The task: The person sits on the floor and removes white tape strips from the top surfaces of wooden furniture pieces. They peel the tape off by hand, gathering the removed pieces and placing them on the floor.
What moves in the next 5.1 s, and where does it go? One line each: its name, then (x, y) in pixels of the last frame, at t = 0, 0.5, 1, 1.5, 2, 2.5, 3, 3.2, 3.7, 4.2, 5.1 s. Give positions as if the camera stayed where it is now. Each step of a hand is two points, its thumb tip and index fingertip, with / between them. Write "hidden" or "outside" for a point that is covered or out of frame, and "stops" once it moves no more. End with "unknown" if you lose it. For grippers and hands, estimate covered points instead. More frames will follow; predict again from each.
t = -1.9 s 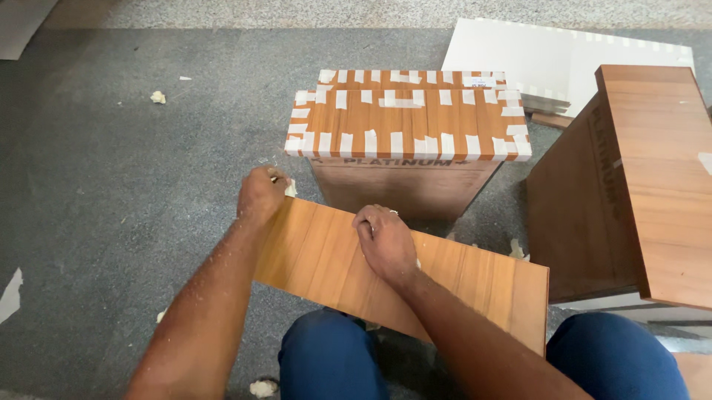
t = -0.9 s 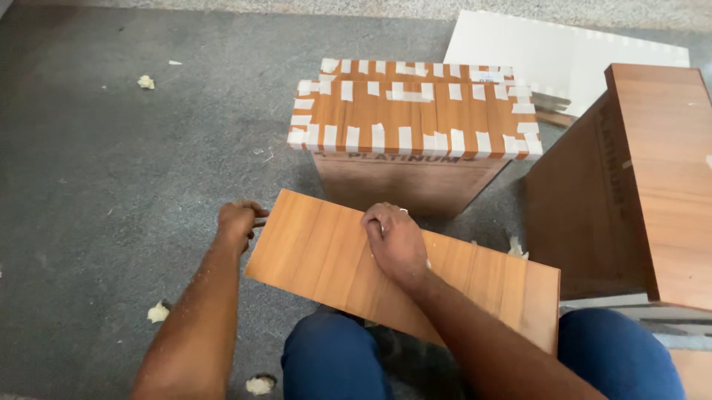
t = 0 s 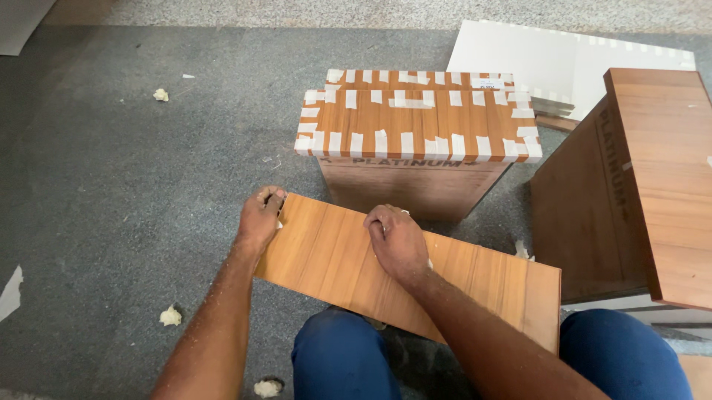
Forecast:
wooden drawer with one tape strip: (407, 276) (408, 278) (408, 277) (407, 275) (403, 275) (404, 276) (408, 273) (406, 283) (406, 283) (416, 287) (402, 280)
crumpled wad of white tape: (405, 214) (405, 215) (404, 215) (405, 214) (402, 214) (403, 213) (377, 228) (390, 226) (391, 236) (363, 245) (322, 260)
peeled white tape piece: (278, 224) (279, 223) (276, 208) (273, 210) (258, 223) (268, 222) hidden hidden hidden hidden hidden
left hand: (281, 193)/(286, 196) (286, 196)/(285, 198) (284, 198)/(278, 204) (281, 196)/(284, 206) (279, 198)/(284, 203) (288, 202)/(292, 208) (259, 172)/(271, 170) (333, 185)/(346, 186) (417, 216)/(414, 233) (300, 253)/(307, 251) (345, 252)/(340, 249)
right hand: (373, 222)/(371, 225) (373, 223)/(371, 225) (373, 223)/(372, 224) (373, 222)/(370, 222) (370, 223)/(368, 224) (372, 221)/(370, 224) (380, 214)/(372, 216) (407, 194)/(386, 197) (492, 229)/(441, 211) (539, 290)/(513, 292) (618, 171)/(621, 155)

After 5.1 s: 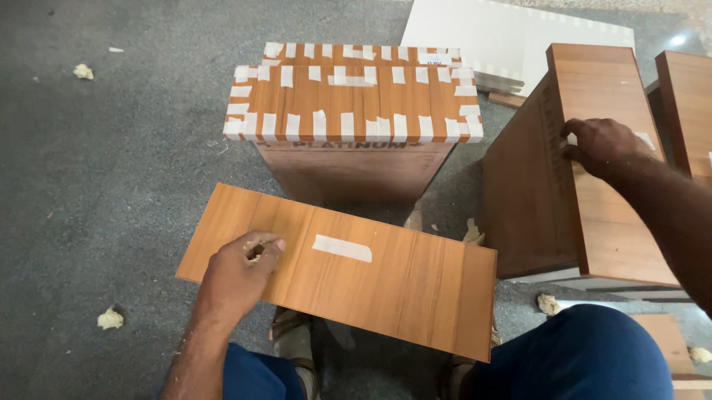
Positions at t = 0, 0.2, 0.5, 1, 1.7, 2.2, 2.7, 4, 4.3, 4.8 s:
crumpled wad of white tape: (255, 252) (258, 253) (254, 260) (256, 256) (263, 262) (266, 260) (283, 252) hidden hidden hidden
small white tape scrap: (572, 139) (575, 140) (579, 142) (586, 146) hidden hidden (577, 151) hidden hidden hidden
left hand: (280, 243)/(276, 239) (283, 246)/(279, 242) (279, 251)/(275, 247) (286, 253)/(279, 251) (293, 256)/(284, 250) (296, 257)/(288, 253) (306, 244)/(306, 235) (563, 165)/(555, 168) (566, 171)/(556, 171) (558, 167)/(549, 170)
right hand: (561, 153)/(564, 136) (568, 152)/(566, 142) (583, 164)/(583, 156) (576, 157)/(585, 145) (577, 157)/(576, 158) (570, 154)/(572, 155) (579, 159)/(593, 144) (572, 197)/(590, 166) stops

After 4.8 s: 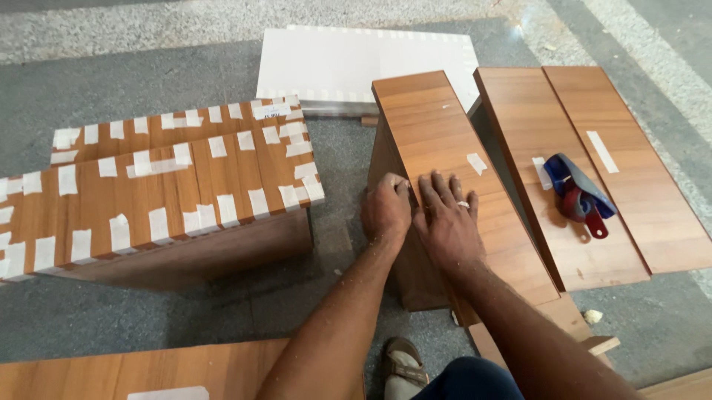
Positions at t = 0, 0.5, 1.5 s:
left hand: (405, 182)/(400, 185) (410, 186)/(404, 187) (362, 201)/(372, 212)

